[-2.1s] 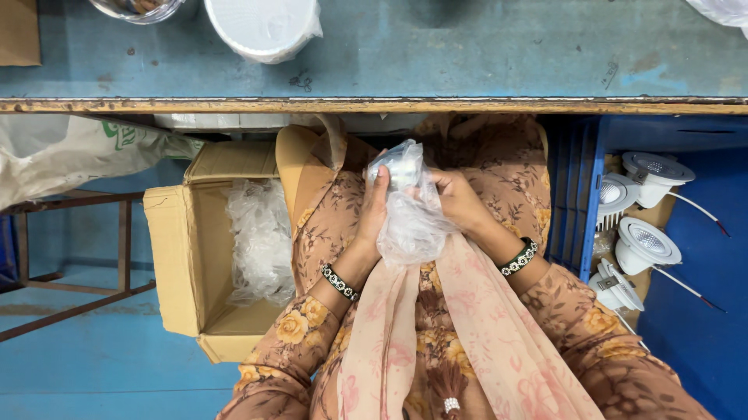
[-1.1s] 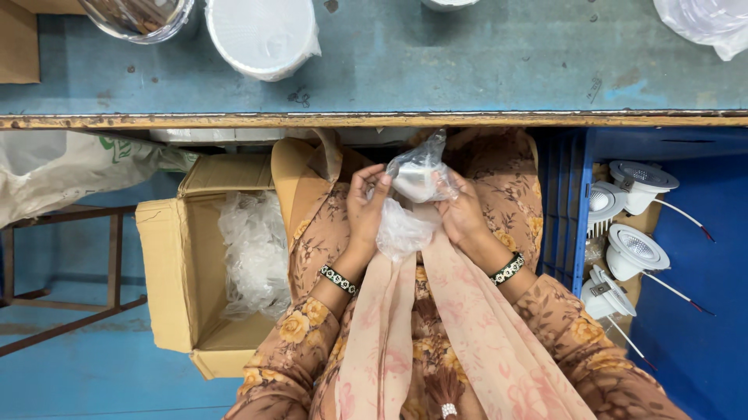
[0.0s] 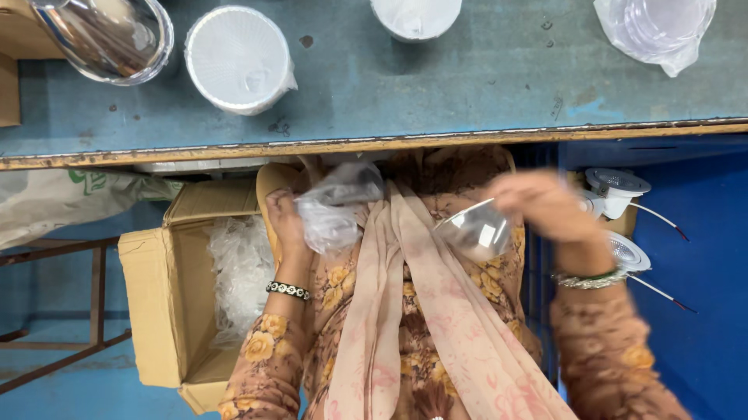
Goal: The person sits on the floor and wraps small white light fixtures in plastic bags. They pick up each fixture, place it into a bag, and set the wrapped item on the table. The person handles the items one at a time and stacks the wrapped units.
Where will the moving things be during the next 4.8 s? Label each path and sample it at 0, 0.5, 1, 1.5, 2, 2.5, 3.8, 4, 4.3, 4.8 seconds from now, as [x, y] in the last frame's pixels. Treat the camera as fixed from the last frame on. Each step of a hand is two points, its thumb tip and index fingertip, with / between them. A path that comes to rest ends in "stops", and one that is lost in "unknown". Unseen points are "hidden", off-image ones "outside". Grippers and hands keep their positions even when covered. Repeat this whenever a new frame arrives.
silver reflector cup: [416, 14] [416, 14] [416, 14] [402, 4] outside outside [408, 196] [405, 196] [394, 195] [407, 201]
crumpled clear plastic bags: [335, 208] [350, 215] [349, 203] [344, 217] [228, 285] hidden hidden hidden hidden hidden
clear plastic bag: [416, 16] [416, 16] [416, 16] [405, 5] outside [445, 0] [423, 202] [424, 206] [418, 208] [438, 205]
left hand: [288, 194]/[290, 190] [310, 187]/[310, 188] [313, 187]/[307, 184] [290, 185]/[294, 189] [170, 316]/[177, 307] [210, 237]/[210, 234] [389, 206]/[392, 176] [389, 209]/[388, 175] [383, 209]/[380, 173] [392, 215]/[390, 179]
right hand: [513, 193]/[508, 197] outside outside [409, 47]/[411, 21] [464, 29]/[471, 13] [469, 34]/[477, 15] [466, 207]/[458, 214] [458, 196]/[449, 197] [441, 231]/[432, 221] [465, 221]/[442, 208]

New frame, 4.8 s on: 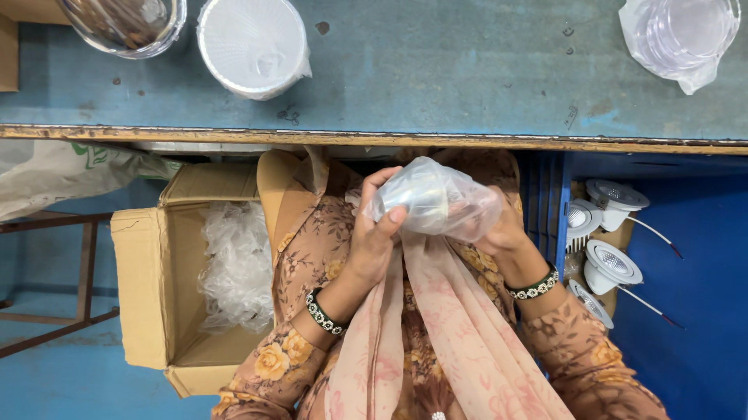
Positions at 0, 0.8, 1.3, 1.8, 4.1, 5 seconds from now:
silver reflector cup: [415, 196] [404, 181] [402, 186] [412, 179] outside hidden
silver reflector cup: [252, 44] [252, 44] [252, 44] [252, 44] [252, 44] outside
clear plastic bag: [446, 203] [419, 188] [416, 191] [425, 185] [416, 154] [408, 177]
clear plastic bag: [257, 48] [257, 48] [257, 48] [257, 48] [257, 48] outside
left hand: [399, 209]/[397, 171] [378, 199]/[370, 169] [365, 203]/[359, 196] [368, 199]/[359, 188] [446, 113]/[422, 123] [401, 122]/[397, 104]
right hand: [472, 222]/[448, 205] [432, 202]/[416, 184] [429, 204]/[414, 183] [441, 195]/[424, 167] outside [435, 39]/[433, 8]

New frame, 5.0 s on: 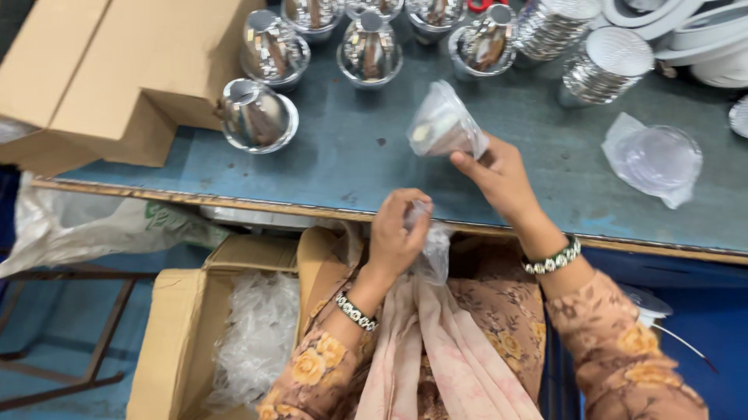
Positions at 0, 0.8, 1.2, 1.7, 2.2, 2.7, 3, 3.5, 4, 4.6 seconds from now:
silver reflector cup: [449, 124] [471, 151] [497, 131] [517, 227] [430, 273] [425, 279] [435, 278] [427, 274] [437, 270] [450, 282]
silver reflector cup: [437, 126] [446, 169] [457, 150] [449, 152] stops
clear plastic bag: [430, 249] [436, 243] [437, 239] [443, 277] [429, 346] [425, 352] [419, 344] [429, 342] [425, 328] [408, 324]
clear plastic bag: [453, 126] [474, 154] [502, 134] [521, 231] [434, 277] [429, 284] [441, 285] [440, 281] [441, 277] [456, 282]
clear plastic bag: [437, 126] [446, 171] [457, 152] [449, 153] stops
left hand: [425, 210]/[423, 198] [463, 194]/[425, 133] [456, 187]/[447, 150] [457, 236]/[445, 199] [429, 277]/[437, 257] [427, 282]/[426, 267] [412, 268]/[427, 260] [421, 264]/[426, 259] [418, 271]/[412, 261] [433, 295]/[425, 271]
right hand: [450, 159]/[448, 142] [477, 186]/[478, 177] [528, 160]/[510, 138] [547, 259]/[521, 221] [446, 293]/[435, 279] [438, 299]/[429, 278] [472, 287]/[461, 293] [441, 304]/[438, 298] [443, 295]/[435, 270] [461, 281]/[445, 272]

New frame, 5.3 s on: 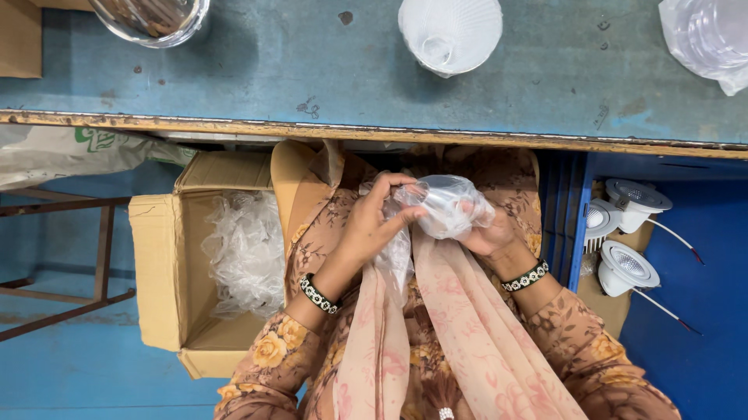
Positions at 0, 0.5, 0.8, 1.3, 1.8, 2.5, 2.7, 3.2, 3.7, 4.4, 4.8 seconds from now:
silver reflector cup: [444, 205] [428, 195] [422, 197] [580, 118] outside hidden hidden hidden hidden hidden hidden
silver reflector cup: [450, 29] [450, 29] [450, 29] [450, 29] [450, 29] [458, 11] [474, 11] [522, 16] [505, 34] [470, 195] [474, 224]
clear plastic bag: [396, 253] [383, 236] [369, 248] [360, 215] [388, 212] [239, 240] hidden hidden hidden hidden hidden
clear plastic bag: [451, 207] [418, 201] [381, 223] [370, 201] [394, 195] [239, 240] hidden hidden hidden hidden hidden
clear plastic bag: [450, 31] [450, 31] [450, 31] [450, 31] [450, 31] [456, 13] [471, 13] [520, 18] [504, 37] [466, 196] [469, 225]
left hand: [422, 213]/[410, 183] [377, 176]/[376, 180] [355, 176]/[360, 182] [333, 173]/[334, 180] [391, 194]/[373, 185] [216, 225]/[218, 232] [222, 241]/[221, 251] [240, 212]/[226, 202] [387, 205]/[373, 175] [479, 243]/[467, 161] [478, 268]/[484, 191]
right hand: [464, 203]/[431, 186] [457, 205]/[441, 193] [449, 205]/[436, 201] [620, 138]/[617, 144] outside [464, 66]/[477, 52] [493, 61]/[507, 29] [536, 59]/[543, 45] [524, 78]/[531, 31] [520, 192]/[463, 174] [470, 251]/[444, 203]

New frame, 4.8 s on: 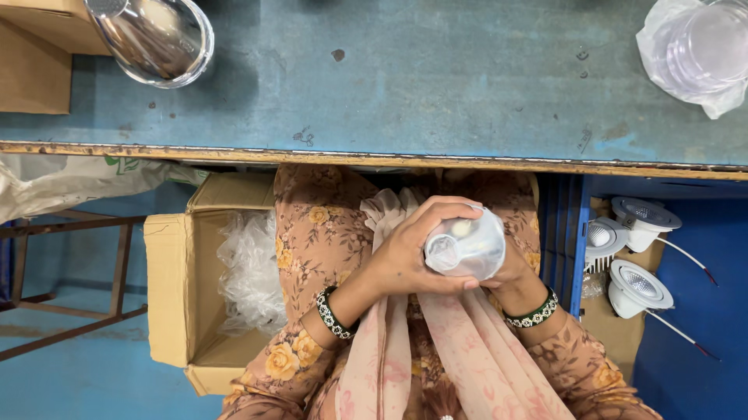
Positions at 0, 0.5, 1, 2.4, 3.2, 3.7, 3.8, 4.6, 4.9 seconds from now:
silver reflector cup: [465, 244] [407, 202] [380, 197] [436, 186] [430, 184] [498, 104] [551, 52] [516, 47] [511, 42]
clear plastic bag: [465, 244] [432, 201] [419, 208] [465, 199] [242, 264] hidden hidden hidden hidden
left hand: [470, 286]/[474, 213] [420, 232]/[396, 164] [345, 192]/[415, 159] [398, 208]/[400, 188] [233, 251]/[199, 263] [298, 240]/[298, 234] [305, 242]/[299, 237] [267, 174]/[297, 191] [428, 255]/[420, 238]
right hand: [465, 270]/[441, 223] [510, 206]/[501, 210] [530, 206]/[521, 207] [470, 213]/[463, 192] [475, 195]/[468, 192] [543, 142]/[537, 146] [595, 102]/[589, 108] [517, 100]/[522, 86] [671, 75]/[730, 40]

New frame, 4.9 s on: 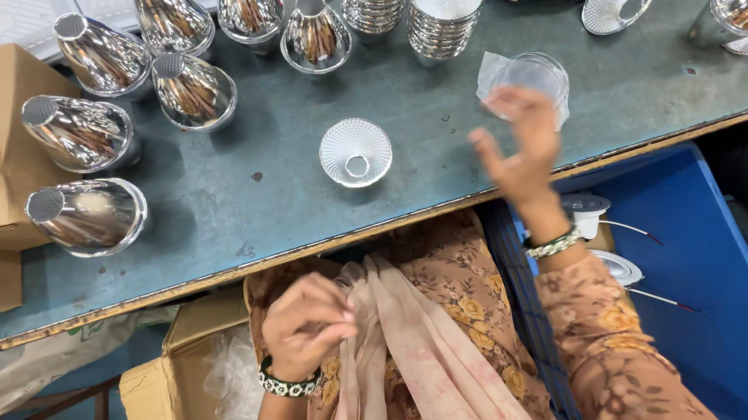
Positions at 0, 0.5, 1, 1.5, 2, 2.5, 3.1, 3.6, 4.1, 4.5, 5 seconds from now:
silver reflector cup: [355, 153] [355, 153] [355, 153] [336, 152] [375, 214] [394, 259] [378, 278] [377, 282] stops
clear round lens cover: hidden [529, 81] [547, 75] [440, 147] [449, 190] [445, 197] [414, 230] [400, 273] [392, 277] stops
left hand: [353, 332]/[344, 319] [376, 203]/[300, 148] [370, 186]/[297, 139] [382, 175]/[302, 124] [417, 252]/[339, 186] [430, 303]/[366, 234] [421, 318]/[357, 249] [418, 314]/[368, 260] [413, 314]/[370, 264] stops
right hand: [469, 132]/[487, 102] [505, 102]/[552, 52] [520, 103]/[566, 53] [460, 160]/[430, 122] [493, 217]/[445, 166] [484, 206]/[431, 173] [454, 239]/[407, 201] [418, 310]/[398, 252] [406, 317]/[390, 261] stops

